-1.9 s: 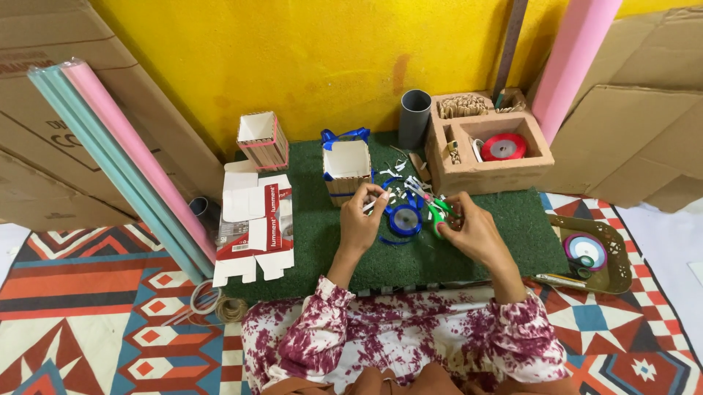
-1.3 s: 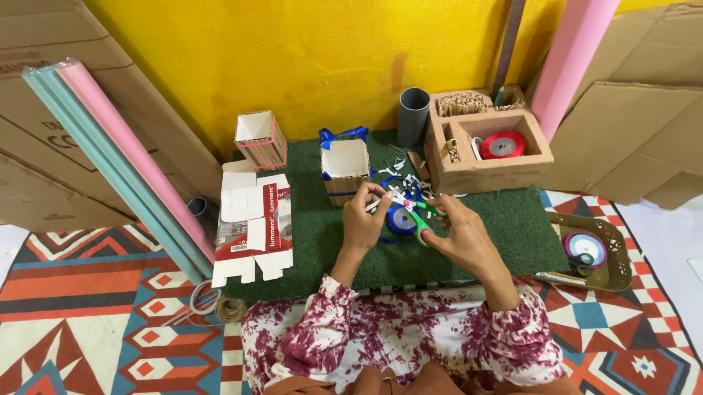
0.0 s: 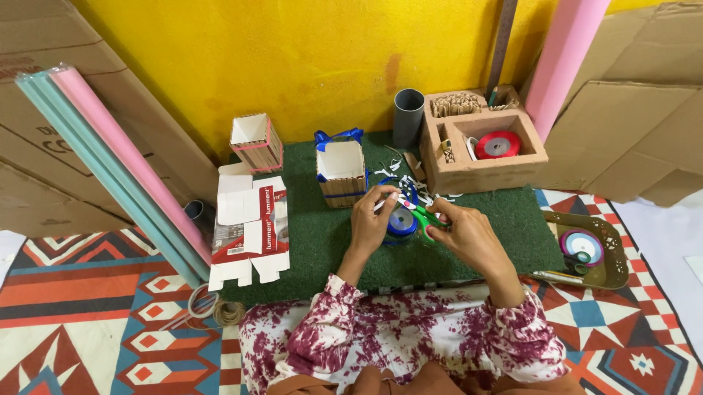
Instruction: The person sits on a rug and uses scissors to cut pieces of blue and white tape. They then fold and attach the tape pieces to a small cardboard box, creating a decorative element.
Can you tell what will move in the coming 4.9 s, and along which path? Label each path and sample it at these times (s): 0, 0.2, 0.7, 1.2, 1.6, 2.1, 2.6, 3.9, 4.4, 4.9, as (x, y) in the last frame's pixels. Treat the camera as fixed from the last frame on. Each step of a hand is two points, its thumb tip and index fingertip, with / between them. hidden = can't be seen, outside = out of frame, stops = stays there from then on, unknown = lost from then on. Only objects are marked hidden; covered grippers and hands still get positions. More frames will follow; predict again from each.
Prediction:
green-handled scissors: (418, 214) (420, 217) (444, 216) (442, 215) stops
white tape roll: (380, 204) (381, 204) (389, 203) (402, 207) (414, 210) (406, 209) (396, 208) stops
short blue ribbon piece: hidden hidden (409, 196) (399, 186) (390, 186) (389, 181) (384, 182) stops
left hand: (396, 193)/(400, 193) (391, 190)/(395, 188) (398, 190)/(399, 188) (417, 200)/(413, 197) (424, 206)/(421, 202) (405, 216)/(403, 204) (361, 221)/(356, 221) (375, 166)/(381, 153) (374, 164)/(381, 151) (374, 175)/(378, 154)
right hand: (430, 234)/(430, 216) (423, 239)/(429, 214) (443, 233)/(452, 216) (417, 198)/(414, 194) (435, 187)/(430, 184) (431, 197)/(431, 185) (422, 198)/(418, 191) (390, 160)/(378, 161) (392, 161)/(379, 160) (385, 168)/(380, 158)

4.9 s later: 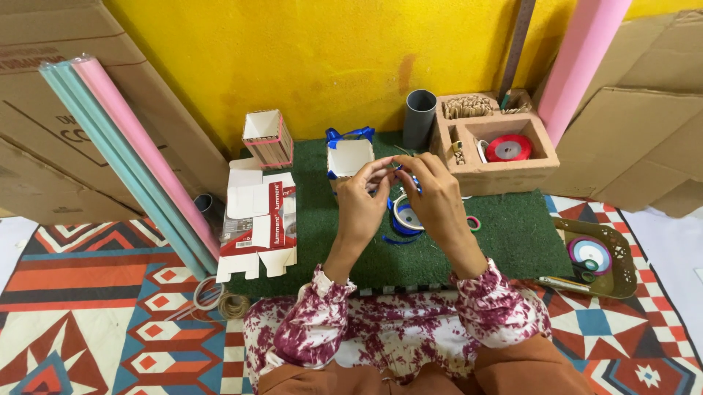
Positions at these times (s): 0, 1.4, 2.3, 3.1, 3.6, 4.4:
left hand: (387, 178)/(391, 157) (385, 181)/(377, 176) (383, 183)/(374, 175) (383, 185)/(372, 181) (383, 188)/(376, 187) (382, 188)/(372, 187)
right hand: (399, 171)/(394, 161) (392, 179)/(389, 177) (393, 183)/(389, 183) stops

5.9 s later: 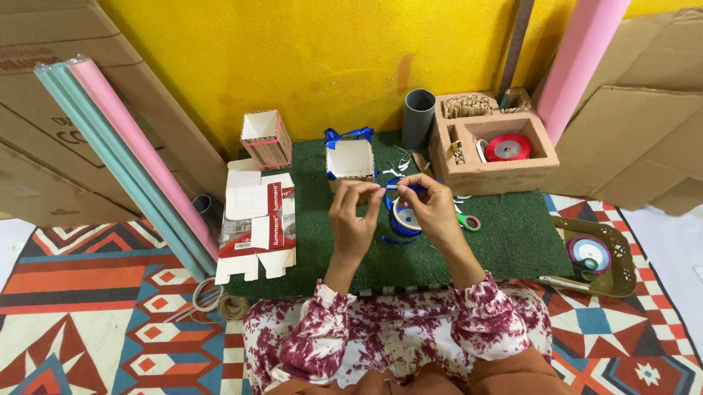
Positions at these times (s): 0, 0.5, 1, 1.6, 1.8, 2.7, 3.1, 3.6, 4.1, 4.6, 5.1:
left hand: (382, 187)/(376, 188) (393, 190)/(394, 185) (390, 190)/(393, 185) (389, 189)/(393, 186) (390, 189)/(392, 188) (393, 186)/(395, 188) (394, 184)/(395, 187) (394, 185)/(395, 187) (391, 183)/(394, 186) stops

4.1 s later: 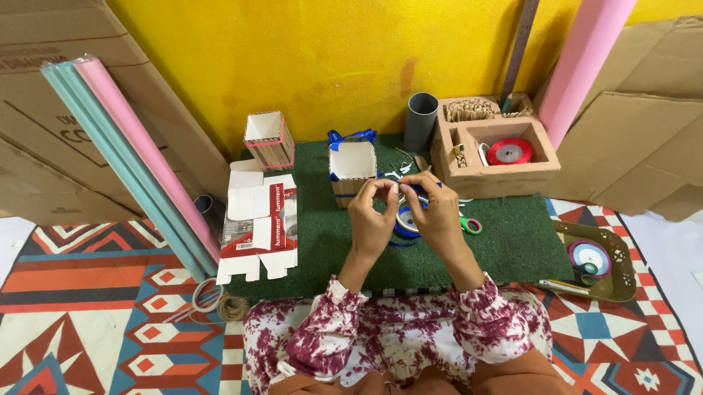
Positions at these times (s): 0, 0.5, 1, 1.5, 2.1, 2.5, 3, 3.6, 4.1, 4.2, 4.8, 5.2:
right hand: (402, 185)/(399, 184) (402, 183)/(397, 182) (398, 182)/(395, 182) (402, 184)/(394, 183) (401, 184)/(397, 184) (406, 184)/(401, 186) (405, 178)/(408, 169) (395, 184)/(392, 186) (397, 185)/(394, 187) stops

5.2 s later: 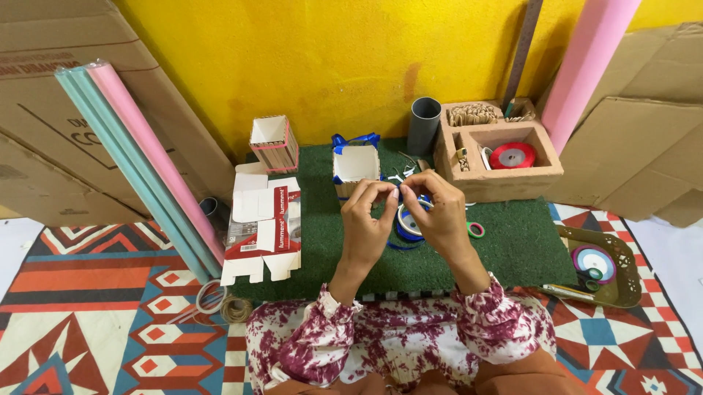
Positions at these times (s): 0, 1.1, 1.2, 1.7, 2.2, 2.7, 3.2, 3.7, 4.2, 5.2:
left hand: (395, 190)/(397, 191) (397, 184)/(399, 186) (394, 182)/(399, 185) (392, 178)/(392, 177) (401, 188)/(402, 184) stops

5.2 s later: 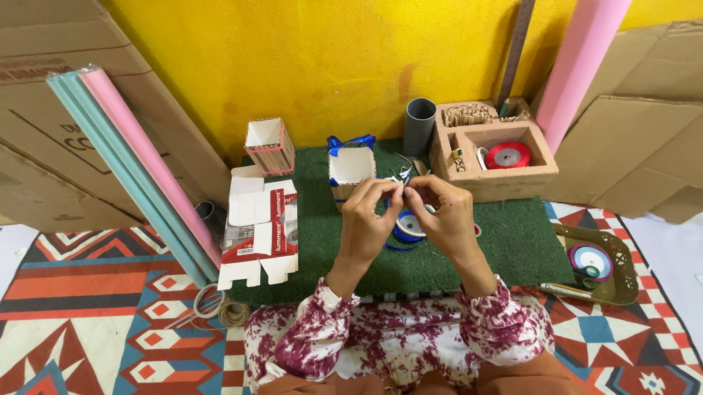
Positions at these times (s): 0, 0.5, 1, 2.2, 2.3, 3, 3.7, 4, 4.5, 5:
short blue ribbon piece: (404, 185) (414, 181) (436, 180) (424, 161) (425, 161) (418, 165) (418, 167) stops
left hand: (400, 189)/(401, 186) (387, 177)/(386, 179) (409, 176)/(418, 164) (418, 158)/(417, 158) (421, 159)/(420, 159) (420, 157)/(418, 158) (419, 162)/(420, 160) (420, 164)/(420, 161) (418, 179)/(417, 172) (415, 181)/(411, 179)
right hand: (408, 188)/(406, 188) (417, 185)/(413, 186) (447, 169)/(443, 166) (430, 163)/(429, 160) (430, 163)/(430, 160) (425, 165)/(422, 164) (430, 166)/(426, 156) (427, 165)/(427, 159) stops

